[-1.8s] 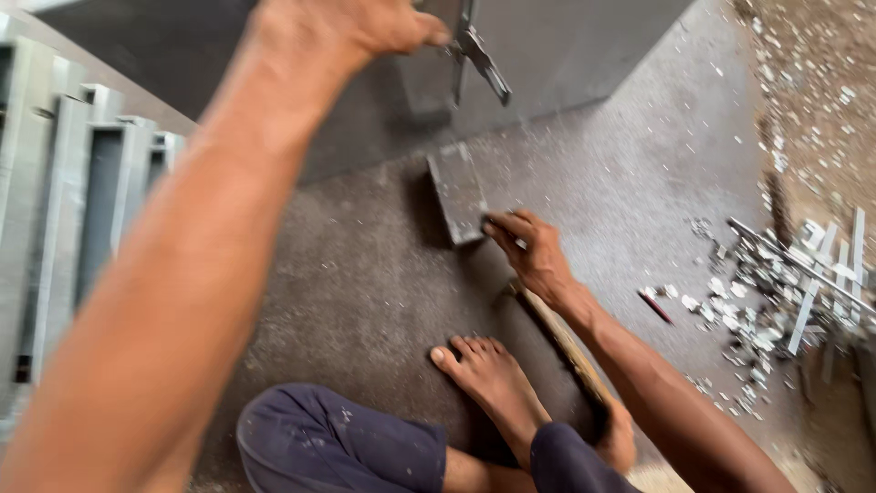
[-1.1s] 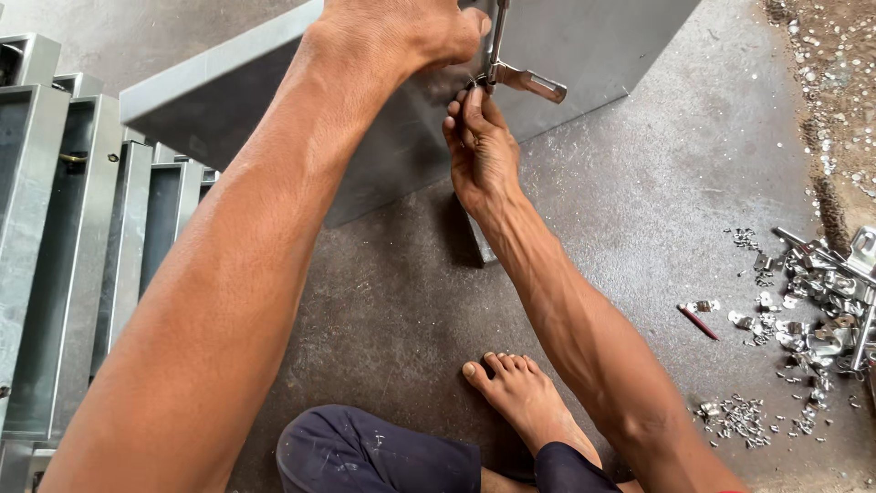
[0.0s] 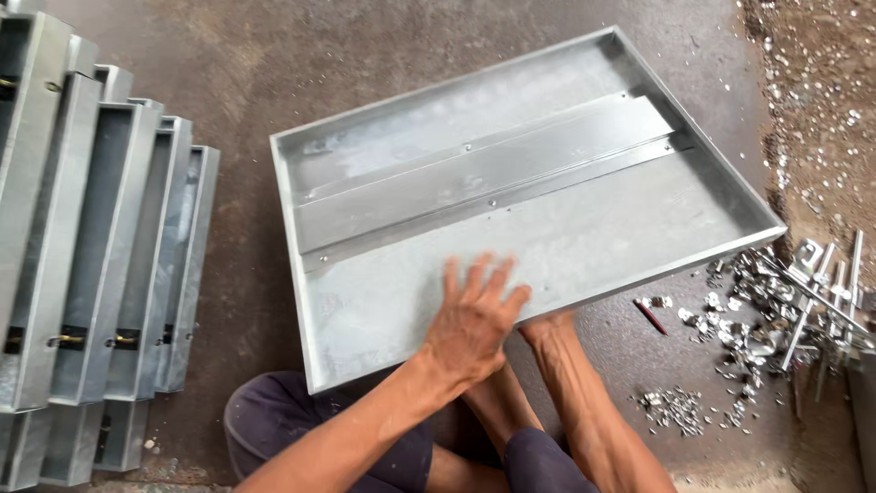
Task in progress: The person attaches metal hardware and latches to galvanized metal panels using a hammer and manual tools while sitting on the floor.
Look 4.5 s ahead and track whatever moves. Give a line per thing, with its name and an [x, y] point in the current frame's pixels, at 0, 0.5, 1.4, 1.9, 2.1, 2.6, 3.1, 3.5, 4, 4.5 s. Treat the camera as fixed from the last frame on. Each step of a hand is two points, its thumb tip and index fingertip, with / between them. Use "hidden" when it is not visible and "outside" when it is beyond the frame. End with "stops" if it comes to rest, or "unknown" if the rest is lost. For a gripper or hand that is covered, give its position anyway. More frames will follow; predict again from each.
galvanized tray panel with latch: [506, 192] [501, 187] [493, 186] [482, 188] [482, 192] [480, 185] [473, 183] [479, 185] [466, 192] [327, 197]
wooden-handled hammer: [562, 336] [562, 336] [562, 336] [578, 348] [575, 345] [547, 270] [771, 225] [666, 305] [599, 356] hidden
left hand: [499, 342]/[524, 286] [479, 347]/[516, 271] [487, 341]/[517, 268] [490, 329]/[513, 247] [479, 318]/[518, 250] [460, 287]/[512, 243] [477, 313]/[507, 243] [468, 305]/[511, 246] [476, 277]/[491, 257] [55, 339]/outside
right hand: [538, 245]/[528, 229] [536, 263]/[521, 250] [553, 277]/[524, 267] [619, 389]/[635, 381] [595, 378]/[608, 364] [581, 329]/[570, 342] [646, 313]/[620, 315] [601, 302]/[590, 328] [627, 410]/[640, 422] [579, 297]/[581, 270]

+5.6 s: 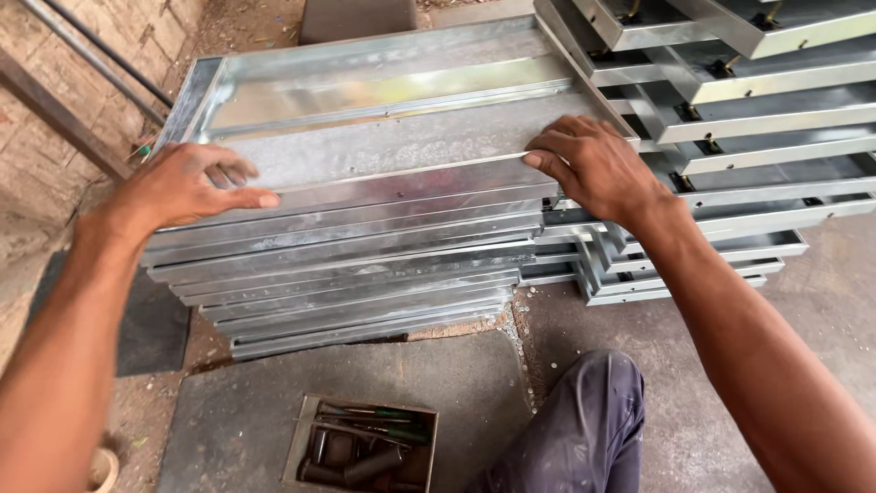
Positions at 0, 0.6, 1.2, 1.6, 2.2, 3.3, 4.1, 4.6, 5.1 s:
galvanized tray panel with latch: [383, 116] [350, 140] [341, 171] hidden hidden hidden hidden hidden hidden
galvanized tray panel with pale patches: outside outside outside outside outside outside [685, 463] stops
rectangular steel block: hidden hidden hidden outside [776, 465] outside hidden hidden hidden
left hand: [274, 213]/[254, 178] [210, 273]/[196, 230] [172, 289]/[164, 280] [669, 459]/[670, 450] [718, 482]/[735, 406] outside outside outside outside
right hand: [527, 163]/[531, 148] [491, 203]/[495, 174] [521, 192]/[516, 167] [738, 440]/[744, 437] outside outside outside outside outside

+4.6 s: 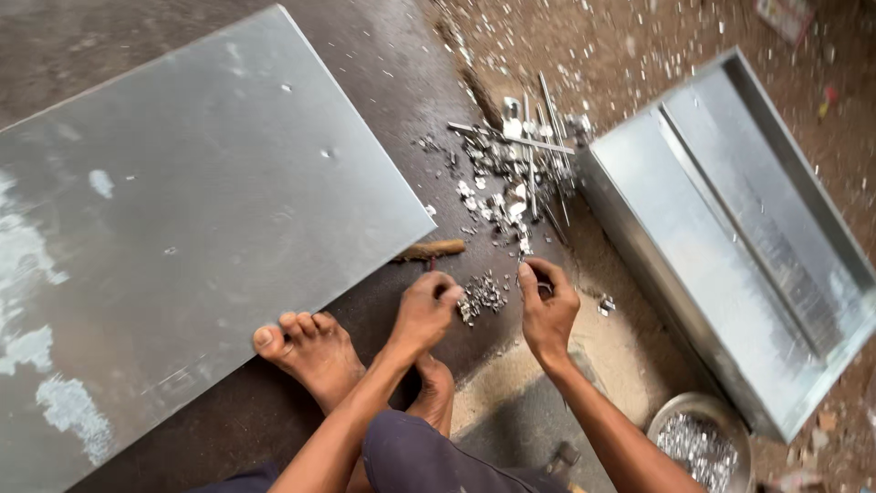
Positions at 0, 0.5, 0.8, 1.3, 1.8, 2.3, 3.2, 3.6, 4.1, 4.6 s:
wooden-handled hammer: [424, 251] [424, 251] [424, 251] [424, 251] [469, 261] [481, 316] [474, 340] stops
bunch of small metal brackets: hidden hidden [433, 291] [411, 286] [395, 286] [399, 281] [435, 294] [434, 304] [410, 325] [284, 276]
left hand: [458, 290]/[452, 291] [469, 304]/[467, 285] [455, 295]/[453, 290] [411, 296]/[411, 282] [392, 291]/[393, 280] [401, 284]/[394, 277] [415, 272]/[447, 263] [405, 274]/[442, 266] [405, 289]/[425, 288] [304, 269]/[294, 255]
right hand: [524, 268]/[526, 260] [505, 264]/[505, 263] [543, 190]/[553, 175] [437, 270]/[445, 269] [519, 282]/[526, 272] [491, 372]/[494, 332] [602, 314]/[615, 295] [538, 264]/[540, 257] [546, 227]/[547, 226] [507, 144]/[503, 125]

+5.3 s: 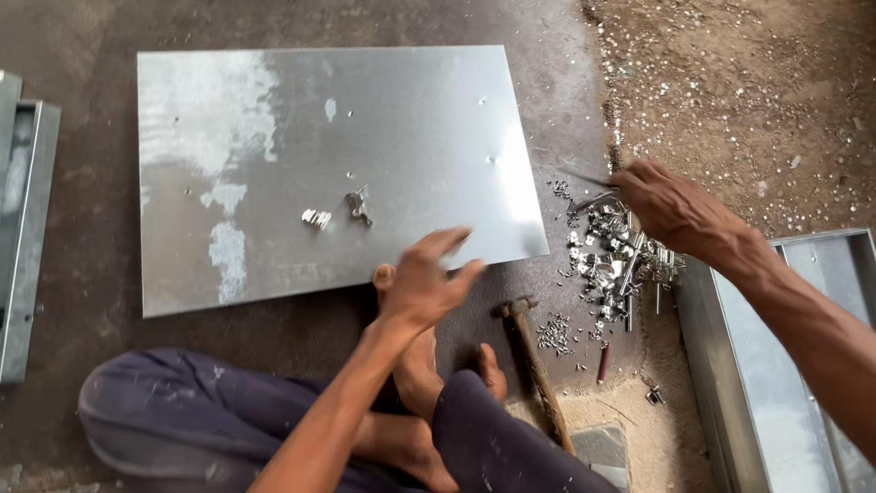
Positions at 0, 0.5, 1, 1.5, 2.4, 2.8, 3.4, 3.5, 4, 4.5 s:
steel latch rod with hasp: [609, 182] [352, 236] [345, 155] [373, 221] [361, 266] [350, 174] [312, 246] [314, 245] [319, 237] [322, 237]
left hand: [484, 265]/[467, 232] [410, 284]/[409, 251] [327, 218]/[335, 213] [358, 215]/[353, 194] [367, 232]/[362, 216] [385, 248]/[393, 244] [341, 284]/[339, 265] [345, 286]/[345, 270] [349, 281]/[347, 271] [352, 230]/[339, 218]
right hand: [627, 193]/[618, 193] [423, 249]/[415, 268] [430, 225]/[422, 231] [451, 258]/[441, 266] [423, 296]/[419, 317] [408, 235]/[395, 228] [380, 262]/[376, 256] [382, 278]/[378, 258] [394, 266]/[372, 248] [398, 268]/[371, 251]

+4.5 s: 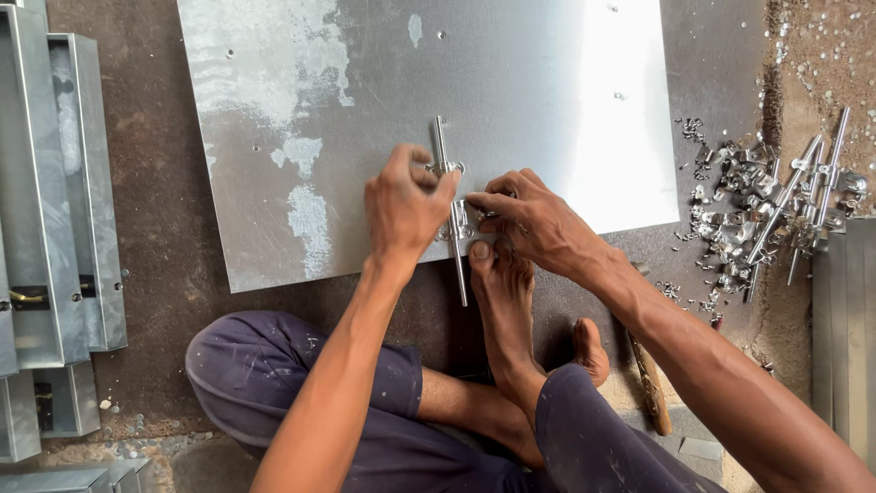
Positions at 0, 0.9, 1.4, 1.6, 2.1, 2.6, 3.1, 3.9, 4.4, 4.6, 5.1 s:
steel latch rod with hasp: [452, 212] [470, 206] [455, 208] [446, 213] [441, 213] [438, 213] [436, 212] [436, 214] [444, 210] stops
short red pencil: hidden hidden [616, 201] [501, 218] [477, 235] [452, 238] [462, 120] [431, 130] [535, 192] [474, 213] [510, 228]
left hand: [446, 174]/[428, 158] [463, 211]/[443, 112] [457, 224]/[444, 113] [452, 226]/[437, 116] [453, 225]/[437, 117] [451, 225]/[437, 119] [449, 228]/[436, 117] [451, 226]/[425, 109] [459, 210]/[434, 149] [412, 180]/[426, 182] [484, 228]/[479, 199]
right hand: [499, 223]/[468, 200] [730, 321]/[749, 312] [601, 209]/[601, 194] [494, 226]/[492, 209] [469, 248]/[465, 226] [448, 249]/[440, 234] [458, 126]/[460, 116] [430, 143]/[424, 126] [533, 203]/[519, 213] [486, 233]/[481, 222] [500, 237]/[502, 215]

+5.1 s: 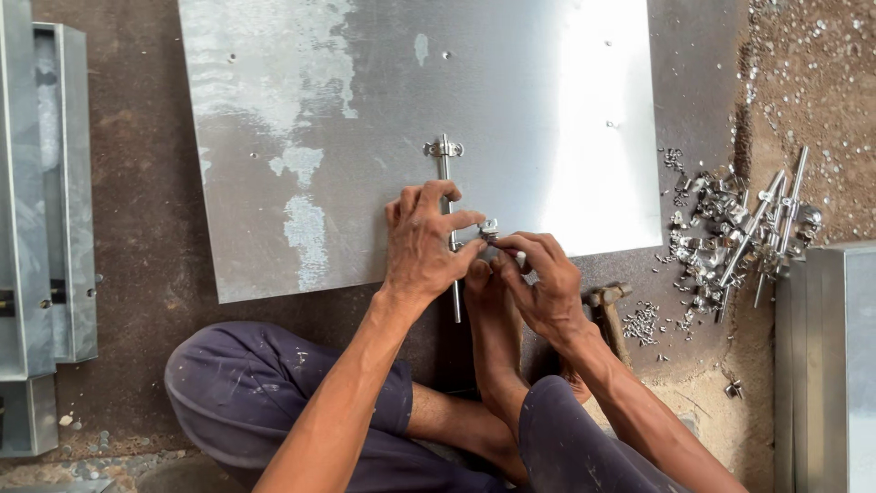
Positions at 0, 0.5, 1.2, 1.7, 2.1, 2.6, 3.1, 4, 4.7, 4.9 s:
galvanized tray panel with pale patches: [424, 130] [424, 130] [424, 130] [424, 130] [469, 121] [458, 122] [450, 150] [461, 161] stops
wooden-handled hammer: [613, 329] [613, 329] [613, 329] [613, 329] [613, 329] [613, 329] [613, 329] [609, 349] [548, 313] [576, 318]
steel latch rod with hasp: [452, 230] [450, 230] [393, 264] [342, 346] stops
short red pencil: [512, 252] [508, 231] [533, 272] [549, 298] [549, 298] [549, 298] [549, 298] [549, 298] hidden hidden
small metal latch staple: [489, 229] [486, 232] [500, 232] [553, 255] [593, 272] stops
steel punch: hidden hidden hidden hidden hidden hidden hidden [413, 269] [470, 244] [471, 243]
left hand: [484, 250]/[481, 221] [480, 247]/[480, 224] [436, 270]/[462, 226] [446, 320]/[450, 309] [378, 255]/[398, 267] [393, 290]/[405, 293] [396, 297]/[411, 299] [436, 286]/[442, 264] [474, 253]/[475, 235] [478, 258]/[477, 244]
right hand: [501, 261]/[505, 239] [500, 238]/[501, 221] [516, 260]/[525, 241] [608, 265]/[609, 260] [672, 230]/[670, 253] [633, 248]/[629, 261] [636, 256]/[628, 263] [618, 406]/[632, 399] [611, 399]/[601, 357] [663, 432]/[648, 380]

